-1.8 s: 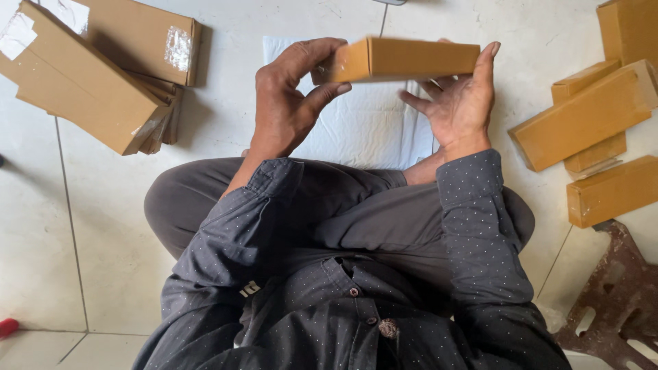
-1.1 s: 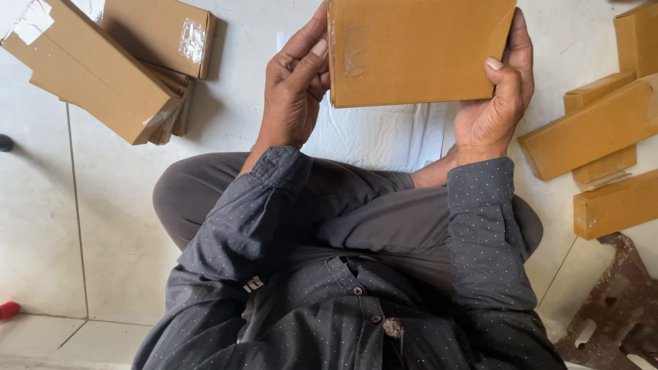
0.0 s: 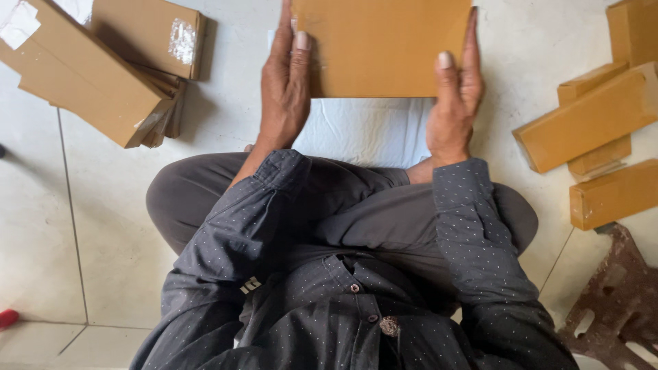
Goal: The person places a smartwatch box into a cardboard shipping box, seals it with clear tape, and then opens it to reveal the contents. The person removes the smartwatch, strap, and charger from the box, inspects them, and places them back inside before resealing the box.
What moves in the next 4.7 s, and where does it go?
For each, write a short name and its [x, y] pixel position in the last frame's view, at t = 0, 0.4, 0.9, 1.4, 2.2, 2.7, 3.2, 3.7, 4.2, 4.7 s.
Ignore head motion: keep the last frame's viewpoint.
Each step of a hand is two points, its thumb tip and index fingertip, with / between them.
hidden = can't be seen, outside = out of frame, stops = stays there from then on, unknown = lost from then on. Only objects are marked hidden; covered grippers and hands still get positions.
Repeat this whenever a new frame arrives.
flat brown cardboard shipping box: [382, 41] [346, 54] [346, 42] [360, 50] [363, 64] [357, 55] stops
strip of clear tape: hidden hidden hidden hidden hidden hidden hidden outside outside [424, 48]
left hand: [304, 38]/outside [300, 40]/[286, 35] [293, 30]/[283, 37] [266, 24]/[293, 39] [318, 53]/[298, 33] outside [371, 5]/outside outside outside [409, 39]/[393, 19]
right hand: [445, 60]/[469, 21] [384, 71]/[417, 23] [395, 71]/[418, 9] [435, 76]/[429, 29] [455, 19]/[435, 8] unknown

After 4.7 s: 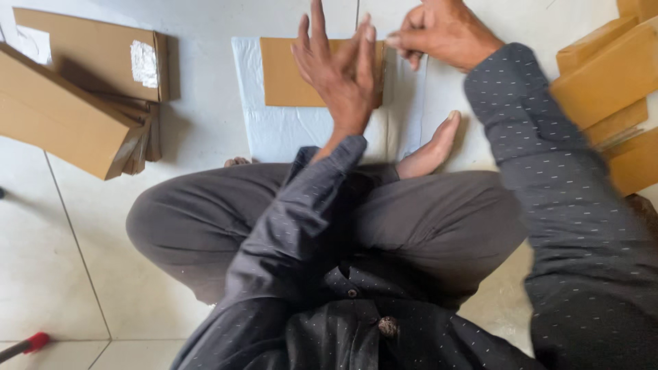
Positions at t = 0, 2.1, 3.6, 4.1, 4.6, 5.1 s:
flat brown cardboard shipping box: [321, 72] [321, 72] [357, 91] [350, 102] [328, 49] [327, 41]
strip of clear tape: [389, 43] [372, 77] [368, 87] [357, 90] [327, 43] [339, 39]
left hand: [368, 37]/[350, 18] [346, 95]/[361, 51] [361, 67]/[349, 41] [336, 49]/[335, 68] [285, 19]/[302, 26] [308, 23]/[309, 27]
right hand: [391, 40]/[395, 29] [392, 71]/[387, 73] [378, 90]/[358, 51] [374, 80]/[359, 35] [336, 87]/[324, 34] [343, 45]/outside

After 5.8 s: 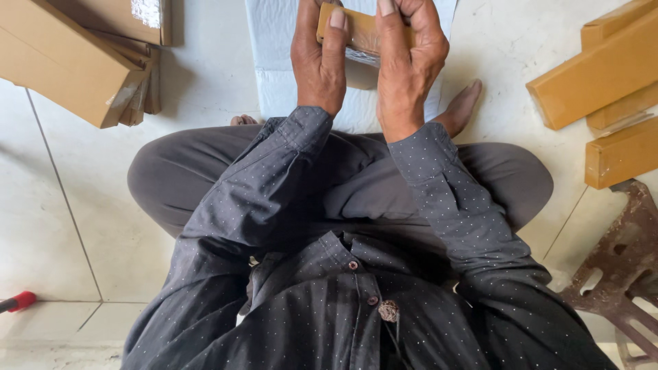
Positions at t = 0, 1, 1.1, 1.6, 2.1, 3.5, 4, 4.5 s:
flat brown cardboard shipping box: [363, 41] outside outside [363, 6] [356, 38] outside [356, 30] [358, 39]
left hand: [335, 15]/[337, 10] outside outside outside [311, 3]/outside outside [349, 18]/outside [331, 4]/[316, 8]
right hand: [385, 6]/[382, 8] outside outside outside [393, 4]/outside outside [350, 18]/outside [386, 4]/outside

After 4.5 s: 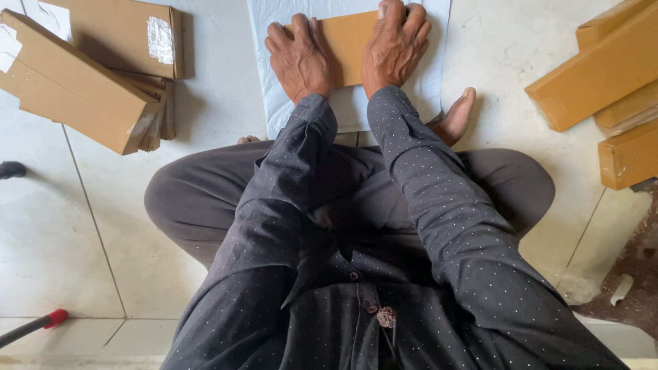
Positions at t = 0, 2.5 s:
flat brown cardboard shipping box: [347, 49] [344, 36]
left hand: [318, 19]/[305, 24] [318, 6]/[305, 0]
right hand: [372, 13]/outside [343, 25]/outside

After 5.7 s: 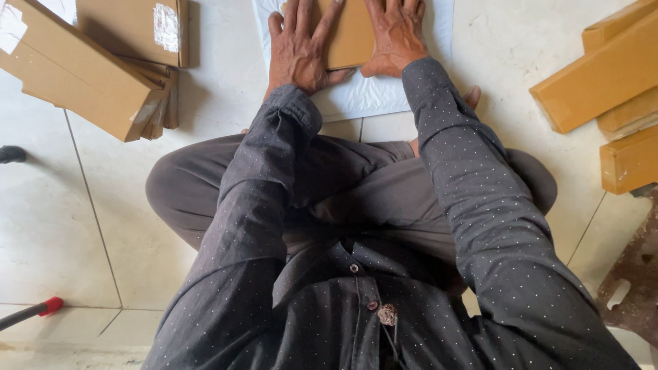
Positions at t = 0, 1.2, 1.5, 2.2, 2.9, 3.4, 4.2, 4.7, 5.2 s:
flat brown cardboard shipping box: [347, 33] [186, 3] outside stops
black smartwatch box lid: hidden hidden hidden hidden hidden hidden [328, 28] [324, 39] [324, 44]
left hand: [350, 74]/outside outside/[208, 11] [323, 35]/[324, 38] [349, 89]/[339, 69] unknown

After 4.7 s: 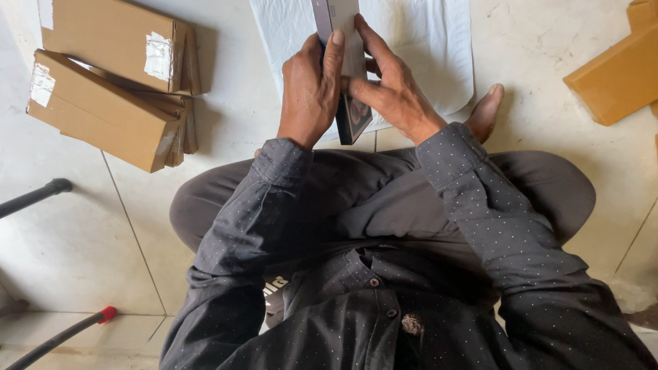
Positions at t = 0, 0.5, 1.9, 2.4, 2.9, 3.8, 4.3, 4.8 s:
black smartwatch box lid: [333, 64] [333, 68] [343, 62] [347, 66] [312, 61] [277, 42] [274, 43] [262, 41]
white smartwatch box tray: [352, 60] [353, 64] [362, 59] [366, 62] [361, 51] [390, 26] [329, 12] [320, 34]
smartwatch body: hidden hidden hidden hidden [372, 110] [386, 81] hidden hidden
black ribbed watch strap: hidden hidden hidden hidden [364, 10] outside [294, 39] hidden
long black watch strap: hidden hidden hidden hidden [335, 45] [371, 22] hidden hidden
white leaflet with QR code: hidden hidden hidden hidden [368, 62] [383, 42] [349, 72] [319, 98]
left hand: [340, 36]/[335, 64] [333, 34]/[334, 64] [350, 45]/[303, 8] [356, 48]/[308, 5] [307, 23]/outside outside/[266, 1] [237, 0]/outside outside
right hand: [346, 84]/[359, 18] [350, 76]/[363, 21] [364, 70]/[344, 29] [367, 66]/[344, 38] [401, 38]/[368, 34] [394, 27]/[405, 25] [361, 42]/[356, 14] [348, 83]/[345, 5]

